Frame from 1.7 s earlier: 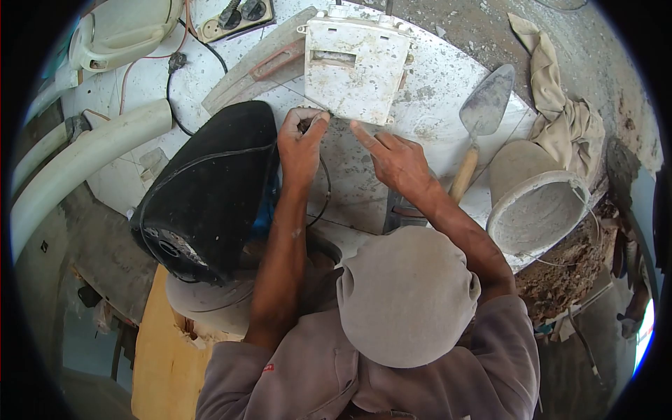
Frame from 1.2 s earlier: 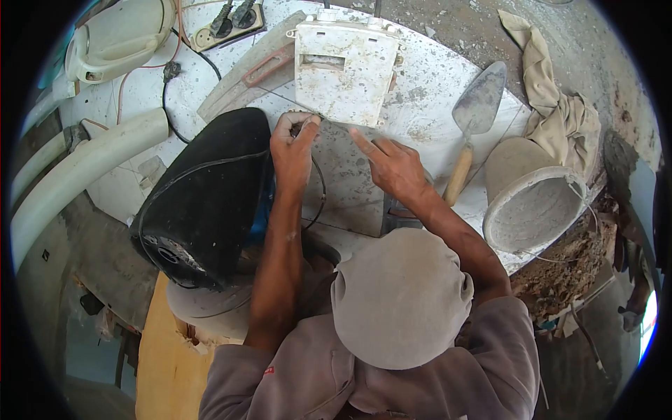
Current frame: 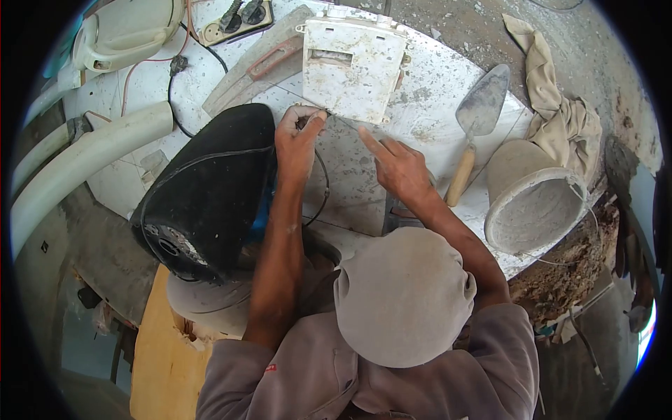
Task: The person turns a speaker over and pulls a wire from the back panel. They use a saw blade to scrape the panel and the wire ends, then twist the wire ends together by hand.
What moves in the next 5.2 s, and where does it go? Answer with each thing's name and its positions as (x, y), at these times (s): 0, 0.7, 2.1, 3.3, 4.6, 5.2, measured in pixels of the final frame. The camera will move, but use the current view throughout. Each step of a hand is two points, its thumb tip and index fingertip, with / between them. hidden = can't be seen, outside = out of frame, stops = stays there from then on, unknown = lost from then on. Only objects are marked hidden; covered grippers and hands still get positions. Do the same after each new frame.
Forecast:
hacksaw blade: (341, 119) (328, 74) (356, 213) stops
small black plug connector: (302, 123) (305, 121) (348, 170) (365, 132) (352, 125) (343, 133)
black power cord: (328, 187) (329, 185) (250, 246) (341, 235) (285, 203) (289, 207)
left hand: (323, 111)/(322, 110) (324, 108)/(322, 109) (342, 186)/(313, 149) (353, 179)/(343, 145) (319, 157)/(319, 140) (321, 157)/(324, 145)
right hand: (383, 152)/(361, 123) (369, 139)/(355, 106) (359, 177)/(357, 149) (366, 129)/(375, 112) (352, 129)/(361, 105) (347, 135)/(355, 103)

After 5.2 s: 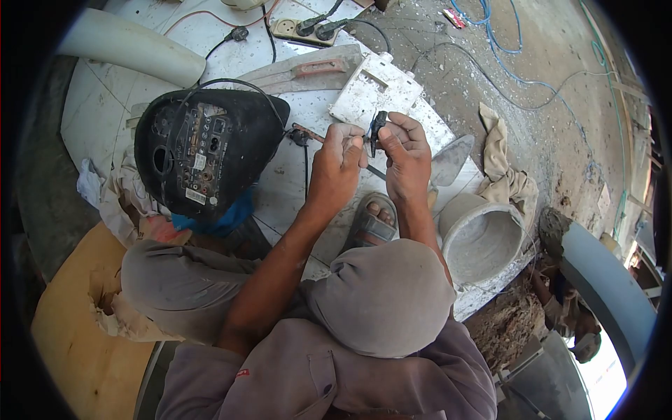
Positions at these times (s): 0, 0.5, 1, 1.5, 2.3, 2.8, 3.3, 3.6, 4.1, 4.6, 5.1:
small black plug connector: (377, 128) (381, 132) (393, 133) (377, 143) (367, 146) (366, 148) (366, 148) (366, 141) stops
black power cord: (307, 173) (301, 195) (294, 198) (285, 196) (284, 202) (280, 201) (282, 202) stops
left hand: (358, 137)/(360, 132) (367, 144)/(373, 126) (370, 160)/(384, 133) (382, 150)/(368, 136) (379, 151)/(363, 140) (380, 154)/(362, 143) (378, 152)/(362, 144) (378, 145)/(365, 136) (373, 145)/(362, 132) (373, 145)/(365, 136) (368, 143)/(361, 139)
right hand: (384, 128)/(391, 114) (388, 133)/(394, 112) (404, 127)/(400, 119) (396, 131)/(393, 125) (394, 140)/(384, 135) (389, 145)/(386, 130) (391, 146)/(384, 135) (383, 140)/(381, 131) (382, 132)/(384, 129) (382, 146)/(383, 130) (378, 143)/(381, 130)

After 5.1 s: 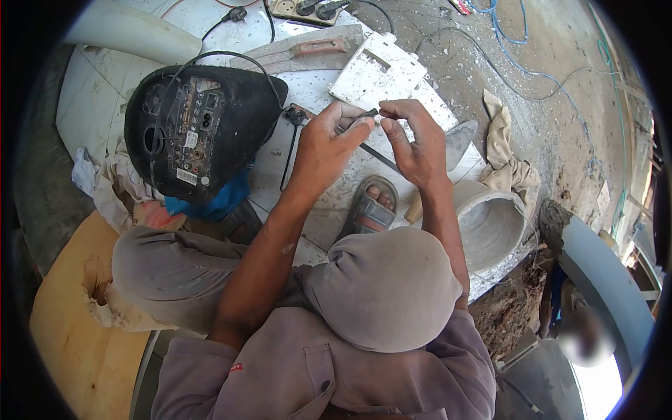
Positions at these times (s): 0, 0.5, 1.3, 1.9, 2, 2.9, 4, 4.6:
small black plug connector: (365, 115) (368, 119) (375, 124) (374, 124) (374, 124) (377, 124) (377, 132) (381, 127)
black power cord: (281, 186) (282, 186) (289, 165) (280, 184) (280, 184) (283, 184) (293, 147) (296, 147)
left hand: (370, 121)/(362, 117) (371, 126)/(363, 120) (375, 127)/(371, 128) (375, 128)/(368, 121) (374, 128)/(369, 122) (375, 129)/(369, 124) (375, 135)/(371, 139) (379, 132)/(377, 127)
right hand: (381, 122)/(384, 107) (380, 120)/(386, 116) (387, 128)/(386, 111) (384, 122)/(392, 126) (385, 117)/(395, 127) (385, 127)/(386, 118) (383, 133)/(384, 129) (394, 126)/(392, 121)

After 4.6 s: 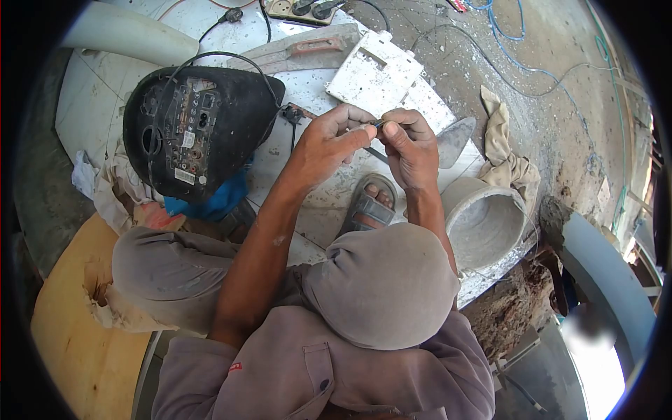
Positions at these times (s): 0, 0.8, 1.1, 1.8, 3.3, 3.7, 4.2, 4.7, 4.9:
small black plug connector: (377, 124) (372, 119) (370, 119) (369, 123) (364, 122) (361, 121) (366, 127) stops
black power cord: (293, 145) (290, 154) (290, 154) (291, 158) (289, 169) (288, 170) (289, 149) stops
right hand: (390, 123)/(388, 117) (381, 124)/(386, 116) (383, 123)/(387, 116) (389, 119)/(388, 110) (387, 125)/(388, 117) (382, 121)/(385, 115) (384, 130)/(385, 123) stops

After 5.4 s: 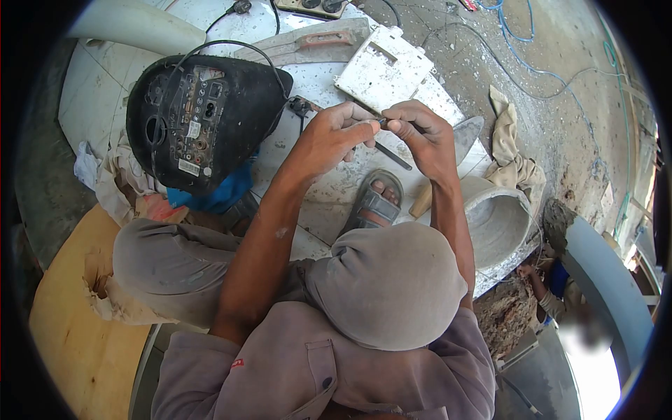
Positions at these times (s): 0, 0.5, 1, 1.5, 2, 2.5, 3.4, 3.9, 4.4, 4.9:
black power cord: (301, 127) (303, 129) (302, 132) (302, 132) (308, 128) (307, 133) (307, 135) (306, 138) (308, 144) (307, 144)
left hand: (377, 123)/(375, 127) (381, 122)/(380, 119) (382, 121)/(380, 114) (379, 121)/(376, 113) (381, 119)/(376, 111) (380, 120)/(377, 116) (381, 124)/(376, 118) (382, 124)/(376, 116) (385, 122)/(371, 109) (382, 120)/(370, 106)
right hand: (387, 123)/(385, 117) (390, 116)/(387, 109) (394, 115)/(395, 101) (392, 116)/(395, 101) (393, 109)/(393, 98) (392, 116)/(390, 103) (398, 119)/(393, 110) (393, 117)/(389, 110) (394, 114)/(388, 104) (393, 112)/(388, 102)

